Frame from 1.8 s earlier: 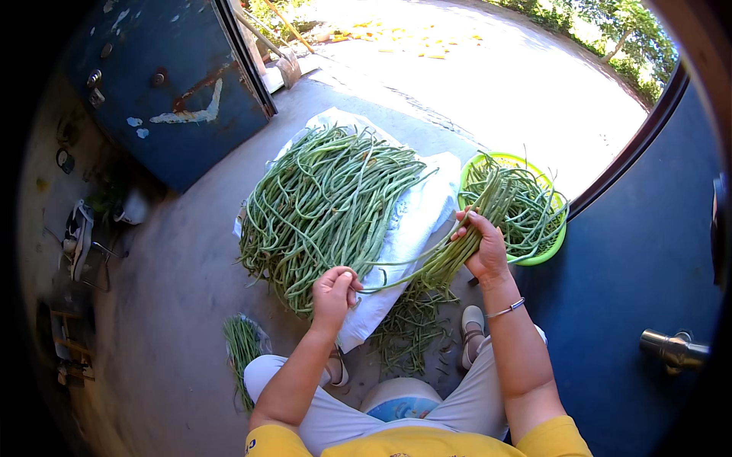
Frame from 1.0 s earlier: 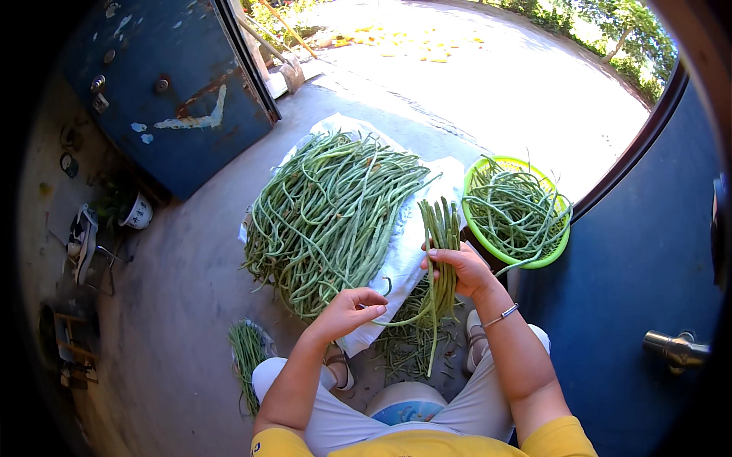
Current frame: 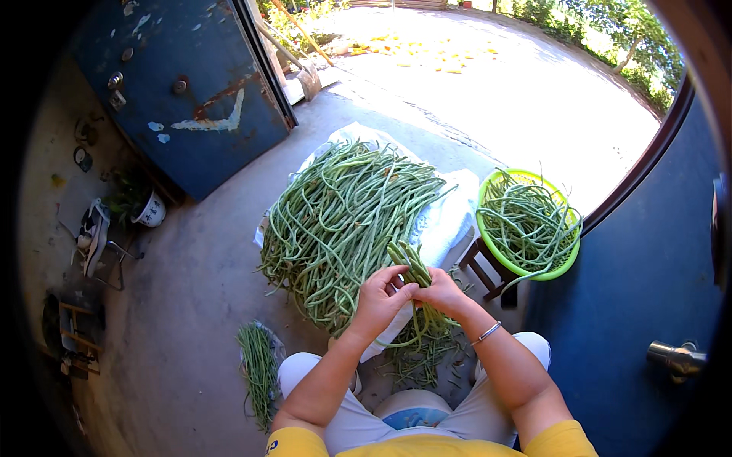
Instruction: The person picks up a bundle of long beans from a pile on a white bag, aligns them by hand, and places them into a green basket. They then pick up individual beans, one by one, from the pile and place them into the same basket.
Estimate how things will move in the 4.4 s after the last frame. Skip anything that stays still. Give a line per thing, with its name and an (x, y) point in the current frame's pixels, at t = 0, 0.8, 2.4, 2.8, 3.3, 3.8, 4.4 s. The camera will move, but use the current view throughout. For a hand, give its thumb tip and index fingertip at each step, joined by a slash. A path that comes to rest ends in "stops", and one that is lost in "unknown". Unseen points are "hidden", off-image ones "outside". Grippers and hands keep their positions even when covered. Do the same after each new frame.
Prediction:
bundle of long beans: (421, 288) (416, 291) (469, 262) (489, 260) (468, 269) (454, 270) (443, 284)
single green long bean: (387, 344) (386, 346) (392, 324) (407, 322) (407, 328) hidden hidden
single green long bean: hidden hidden hidden hidden (379, 304) (430, 283) (429, 307)
left hand: (413, 286)/(406, 270) (390, 269)/(389, 260) (303, 249)/(304, 244) (321, 238)/(319, 248) (383, 278)/(379, 278) (428, 309)/(418, 308) (402, 287)/(400, 275)
right hand: (405, 289)/(406, 285) (402, 304)/(403, 298) (458, 255)/(457, 248) (480, 251)/(478, 250) (456, 259)/(456, 257) (438, 265)/(440, 261) (427, 283)/(426, 279)

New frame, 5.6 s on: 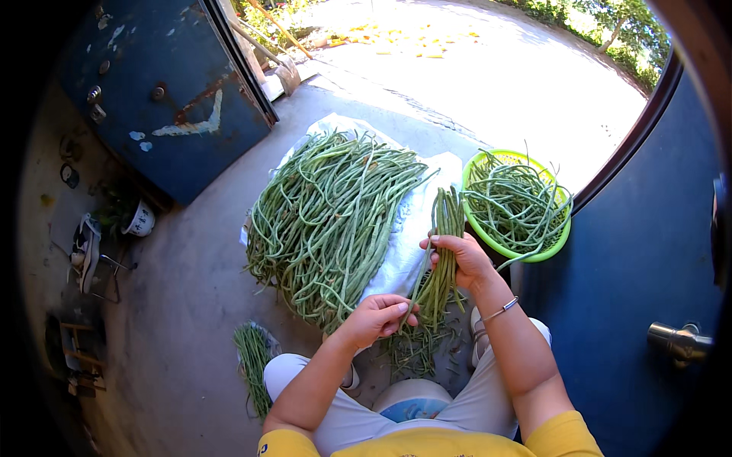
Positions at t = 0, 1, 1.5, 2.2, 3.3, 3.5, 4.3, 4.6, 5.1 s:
bundle of long beans: (445, 251) (467, 238) (472, 232) (421, 285) (403, 299) (412, 294) (422, 285) (424, 275) (428, 274)
single green long bean: (412, 303) (414, 295) (409, 280) (403, 308) (403, 320) (403, 316) (408, 316) (398, 326) (390, 301)
left hand: (404, 305)/(415, 307) (404, 309)/(409, 312) (394, 293)/(391, 292) (350, 263)/(351, 266) (355, 271)/(358, 265) (360, 275)/(360, 268) (358, 319)/(363, 311) (367, 305)/(372, 319) (378, 301)/(385, 297)
right hand: (436, 239)/(432, 236) (462, 217)/(460, 218) (470, 214)/(468, 209) (405, 277)/(402, 276) (390, 309)/(383, 305) (395, 296)/(389, 293) (409, 291)/(404, 287) (411, 280)/(407, 275) (413, 266)/(412, 268)

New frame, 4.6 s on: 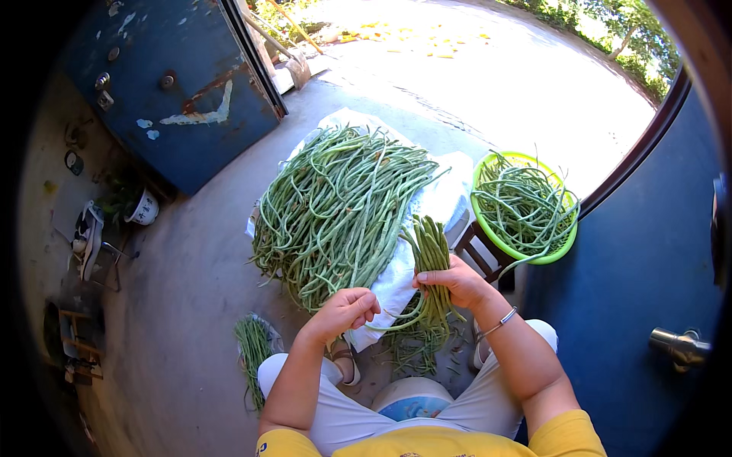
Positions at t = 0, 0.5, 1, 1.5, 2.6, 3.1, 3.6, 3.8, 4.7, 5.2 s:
bundle of long beans: (433, 272) (437, 271) (445, 263) (439, 265) (453, 251) (454, 260) (439, 269) (440, 268) (451, 264) (457, 280)
single green long bean: (406, 322) (399, 297) (398, 284) (400, 288) (421, 297) (403, 269) (413, 272) (418, 269) hidden hidden
left hand: (375, 300)/(379, 314) (387, 297)/(393, 293) (386, 292)/(390, 302) (390, 297)/(396, 305) (417, 316)/(416, 306) (398, 283)/(405, 280) (408, 290)/(412, 286) (411, 291)/(412, 288) (401, 262)/(436, 256) (453, 296)/(454, 290)
right hand: (421, 277)/(417, 272) (422, 263)/(421, 265) (431, 253)/(432, 247) (423, 257)/(426, 254) (437, 243)/(434, 237) (439, 247)/(437, 240) (420, 270)/(421, 264) (424, 266)/(424, 260) (427, 259)/(424, 245) (437, 265)/(427, 252)

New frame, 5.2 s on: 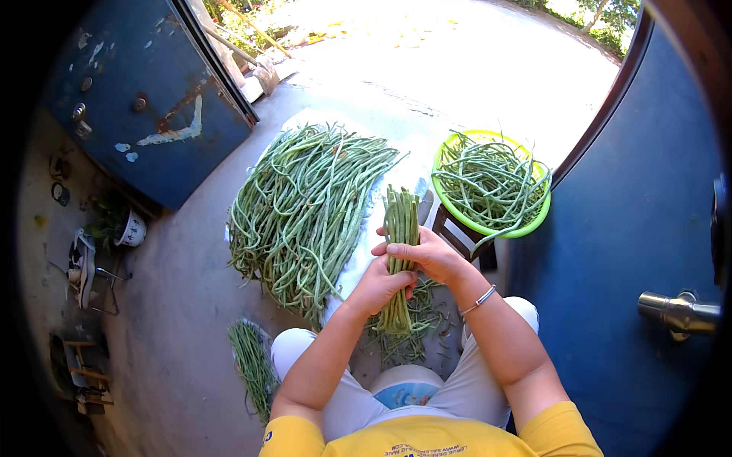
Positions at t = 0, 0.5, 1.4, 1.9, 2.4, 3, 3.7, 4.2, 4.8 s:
bundle of long beans: (400, 257) (242, 268) (166, 383) (238, 369) (251, 365) stops
large pile of long beans: (307, 214) (307, 214) (307, 214) (307, 214) (307, 214) (307, 214) (315, 206) (313, 199) (317, 198)
left hand: (415, 277)/(416, 271) (222, 235)/(226, 232) (153, 370)/(152, 371) (240, 368)/(235, 370) (259, 352)/(247, 355) (223, 249)/(218, 246) (258, 168)/(263, 181) (308, 178)/(298, 173) (368, 230)/(341, 196)
right hand: (390, 246)/(382, 235) (460, 187)/(444, 186) (423, 227)/(422, 229) (442, 224)/(442, 229) (415, 207)/(415, 201) (347, 264)/(347, 241) (373, 208)/(372, 210) (340, 203)/(336, 201) (381, 189)/(367, 195)

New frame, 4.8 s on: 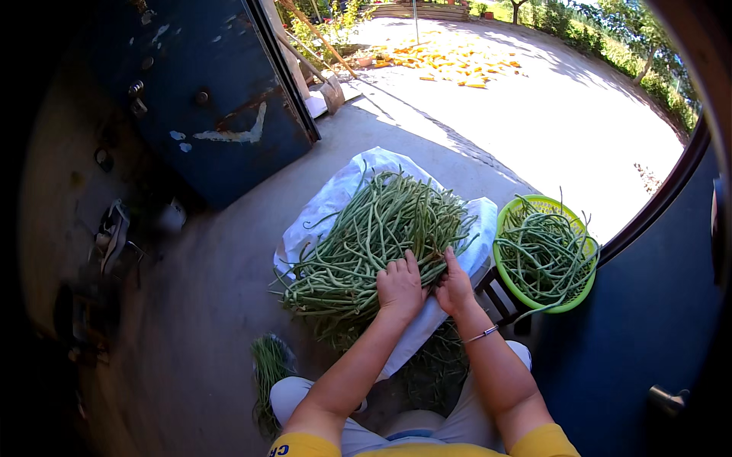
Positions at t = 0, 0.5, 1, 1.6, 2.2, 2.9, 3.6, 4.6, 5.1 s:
large pile of long beans: (383, 246) (376, 249) (372, 249) (375, 256) (369, 255) (349, 243) stops
white woven bag: (440, 299) (440, 299) (422, 320) (421, 321) (401, 325) (370, 311) (422, 279) stops
pale green long bean: hidden hidden hidden hidden (362, 249) (362, 249) (327, 270) (341, 262) (331, 265)
left hand: (427, 286)/(407, 249) (408, 299)/(400, 262) (398, 332)/(372, 293) (424, 358)/(406, 326) (383, 354)/(385, 328) (342, 329)/(333, 318) (375, 298)/(372, 298) (381, 299)/(383, 296) (361, 291)/(367, 294)
right hand: (448, 250)/(431, 252) (429, 247)/(456, 220) (424, 266)/(422, 245) (431, 298)/(435, 260) (404, 307)/(415, 272) (395, 292)/(389, 270) (424, 298)/(409, 305) (401, 299)/(400, 303) (399, 310)/(396, 310)

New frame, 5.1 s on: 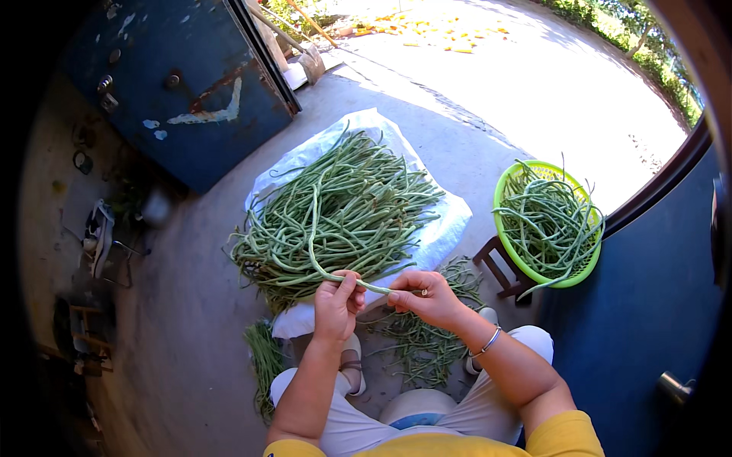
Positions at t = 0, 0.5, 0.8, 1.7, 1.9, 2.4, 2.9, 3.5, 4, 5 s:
pale green long bean: (312, 246) (331, 239) (334, 240) (371, 250) (372, 254) (390, 264) (406, 257) (426, 254) (478, 221) hidden
left hand: (348, 274)/(355, 276) (348, 274)/(357, 277) (361, 277)/(369, 276) (307, 259)/(316, 256) (318, 261)/(327, 262) (324, 264)/(335, 265) (346, 277)/(353, 278) (327, 272)/(335, 269) (314, 263)/(324, 262) (376, 281)/(382, 280)
right hand: (392, 294)/(389, 294) (394, 309)/(396, 307) (393, 292)/(390, 279) (473, 227)/(460, 230) (478, 224)/(463, 225) (418, 259)/(409, 268) (415, 241)/(402, 244) unknown

